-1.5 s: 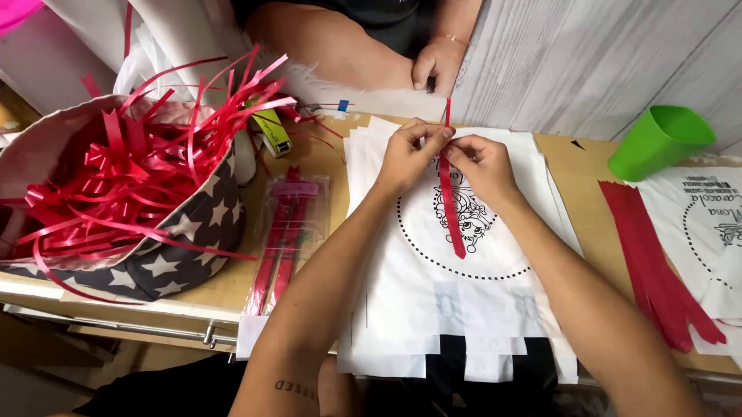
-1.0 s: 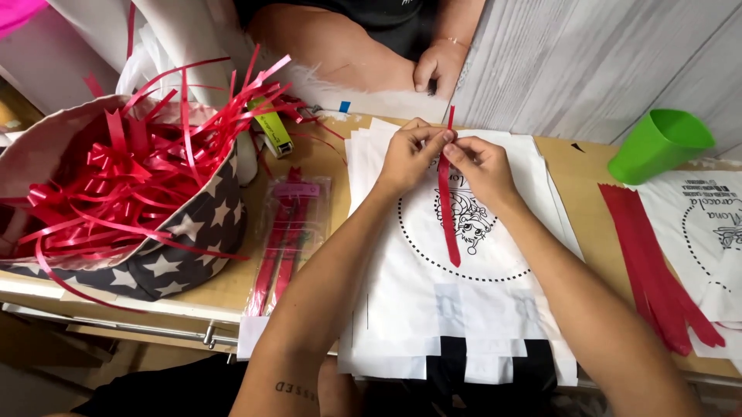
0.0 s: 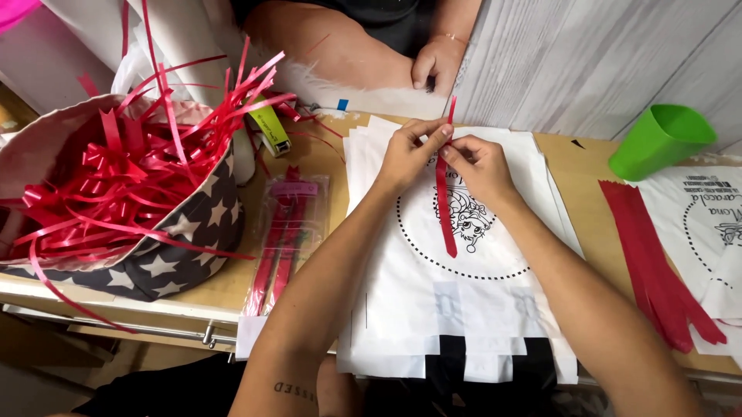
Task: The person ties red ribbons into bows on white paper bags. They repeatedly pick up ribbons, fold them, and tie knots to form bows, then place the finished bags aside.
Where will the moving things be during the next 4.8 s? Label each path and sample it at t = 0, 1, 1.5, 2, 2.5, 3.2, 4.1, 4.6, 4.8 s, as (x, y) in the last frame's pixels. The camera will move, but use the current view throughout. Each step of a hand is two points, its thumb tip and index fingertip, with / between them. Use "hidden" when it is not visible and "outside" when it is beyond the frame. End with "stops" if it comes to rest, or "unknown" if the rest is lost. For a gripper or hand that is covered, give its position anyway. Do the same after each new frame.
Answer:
red pull-bow ribbon: (443, 189) (474, 179) (487, 200) (471, 161) (474, 169) (467, 181) (445, 144) (432, 132) (435, 134)
left hand: (451, 128)/(450, 119) (481, 168)/(480, 166) (494, 195)/(490, 200) (469, 154)/(466, 154) (473, 167)/(471, 164) (458, 134)/(460, 132) (414, 106)/(415, 102) (392, 99)/(390, 94) (386, 101)/(377, 96)
right hand: (439, 149)/(440, 151) (525, 99)/(521, 99) (610, 73)/(608, 75) (485, 114)/(480, 130) (484, 126)/(479, 130) (463, 147)/(460, 146) (471, 145)/(472, 142) (466, 155)/(469, 152) (470, 153)/(472, 150)

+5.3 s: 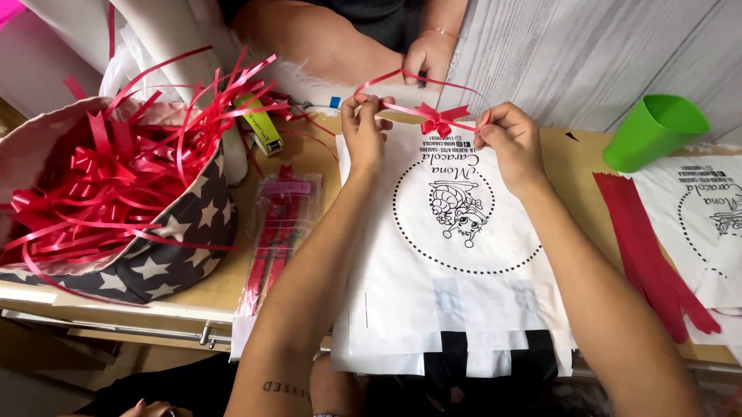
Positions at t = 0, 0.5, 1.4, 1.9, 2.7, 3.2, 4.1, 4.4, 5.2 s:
red pull-bow ribbon: (438, 122) (474, 165) (464, 167) (462, 170) (464, 168) (454, 153) (445, 151) (457, 129) (452, 159)
left hand: (374, 99)/(368, 98) (409, 125)/(375, 100) (447, 141)/(465, 127) (451, 156)/(452, 150) (449, 144)/(436, 160) (443, 129)/(436, 135) (445, 126)/(437, 146) (449, 132)/(455, 138) (456, 138)/(460, 150)
right hand: (481, 126)/(481, 126) (490, 117)/(491, 118) (478, 125)/(477, 125) (472, 141)/(468, 141) (482, 130)/(480, 133) (477, 137)/(476, 143) (456, 148)/(458, 148) (453, 145)/(454, 144) (455, 131)/(458, 126)

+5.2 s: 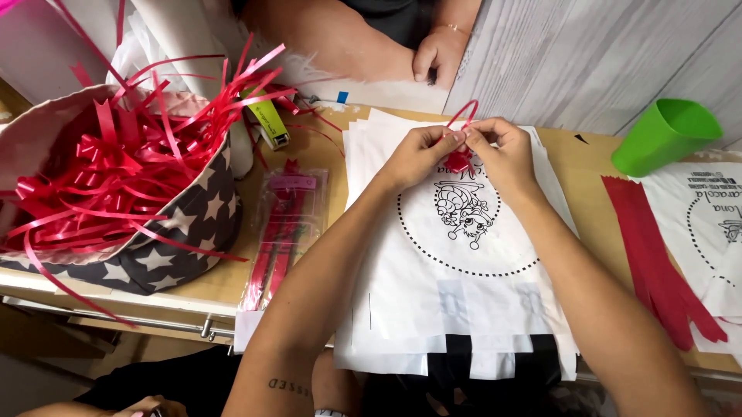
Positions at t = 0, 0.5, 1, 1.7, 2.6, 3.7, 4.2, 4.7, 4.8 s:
red pull-bow ribbon: (459, 158) (455, 168) (456, 169) (455, 160) (456, 151) (444, 117) (443, 132) (193, 112) (111, 105)
left hand: (464, 136)/(468, 149) (455, 135)/(453, 152) (457, 137)/(453, 155) (452, 129)/(451, 148) (450, 130)/(447, 148) (425, 107)/(424, 104) (434, 110)/(421, 114) (121, 105)/(88, 92) (106, 108)/(86, 68)
right hand: (463, 129)/(466, 124) (461, 142)/(453, 132) (467, 143)/(460, 136) (460, 144)/(463, 126) (460, 129)/(463, 125) (509, 103)/(502, 116) (486, 112)/(481, 120) (495, 118)/(492, 118) (495, 119)/(492, 119)

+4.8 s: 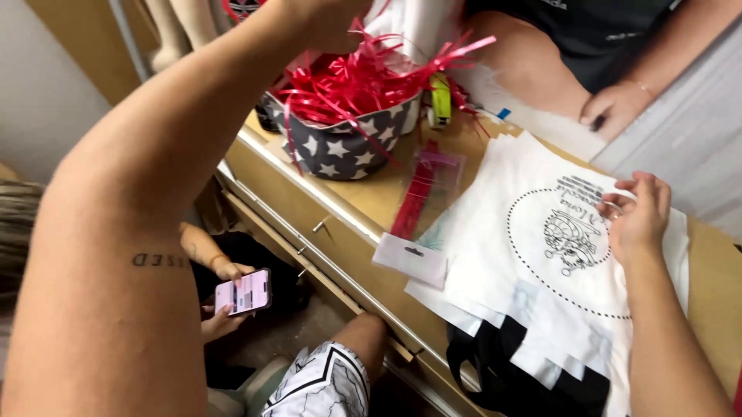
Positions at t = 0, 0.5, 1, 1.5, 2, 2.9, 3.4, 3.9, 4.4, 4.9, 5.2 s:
red pull-bow ribbon: (362, 42) (363, 79) hidden hidden hidden hidden hidden hidden hidden hidden hidden
left hand: (359, 41)/(363, 14) (390, 120)/(401, 108) (473, 26)/(477, 24) (429, 209)/(445, 187) (467, 149)/(472, 132) (478, 136)/(480, 123) (463, 188)/(473, 172) outside/(737, 286) outside outside (740, 287)/(740, 282)
right hand: (644, 176)/(640, 177) (643, 177)/(634, 179) (630, 179)/(625, 182) (582, 191)/(578, 202) (571, 192)/(567, 204) (566, 191)/(562, 202) (560, 189)/(556, 198) (564, 193)/(558, 199) stops

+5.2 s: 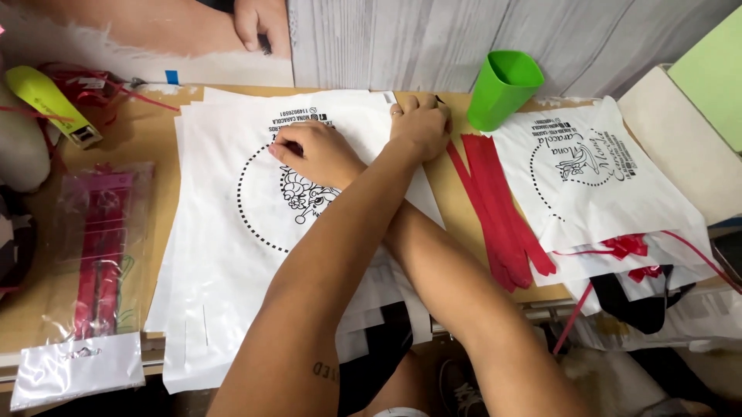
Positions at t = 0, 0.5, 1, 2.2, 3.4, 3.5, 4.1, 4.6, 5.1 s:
red pull-bow ribbon: (473, 203) (464, 203) (466, 167) (339, 149) (320, 149) (318, 150) (318, 151) (329, 153) (319, 154)
left hand: (448, 130)/(448, 123) (454, 137)/(447, 127) (460, 97)/(458, 56) (290, 107)/(285, 97) (279, 84)/(294, 83) (274, 81)/(292, 85) (291, 97)/(288, 86) (308, 124)/(309, 114) (269, 82)/(285, 98)
right hand: (276, 146)/(279, 155) (277, 145)/(283, 153) (275, 144)/(287, 152) (324, 88)/(322, 92) (309, 85)/(307, 92) (302, 87)/(302, 93) (303, 85)/(302, 95) (325, 79)/(325, 92) (315, 87)/(315, 95)

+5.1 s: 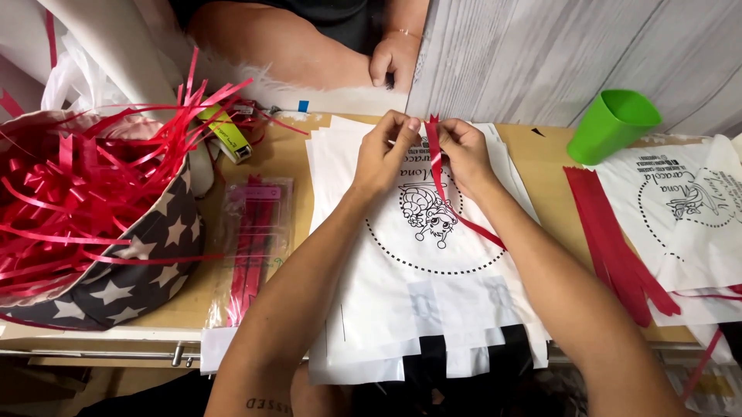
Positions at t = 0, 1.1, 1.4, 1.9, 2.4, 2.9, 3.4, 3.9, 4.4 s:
red pull-bow ribbon: (438, 182) (437, 183) (435, 182) (439, 185) (462, 167) (451, 165) (451, 163) (443, 185) (435, 186)
left hand: (416, 119)/(420, 132) (427, 127)/(428, 153) (431, 137)/(424, 127) (440, 154)/(438, 147) (460, 151)/(467, 135) (455, 145)/(442, 107) (450, 137)/(446, 103) (442, 146)/(443, 114) (436, 142)/(442, 119)
right hand: (434, 122)/(432, 129) (430, 122)/(427, 128) (430, 124)/(429, 129) (441, 116)/(438, 123) (470, 93)/(467, 102) (468, 91)/(465, 95) (460, 101)/(460, 97) (451, 104)/(442, 111) (451, 104)/(442, 111)

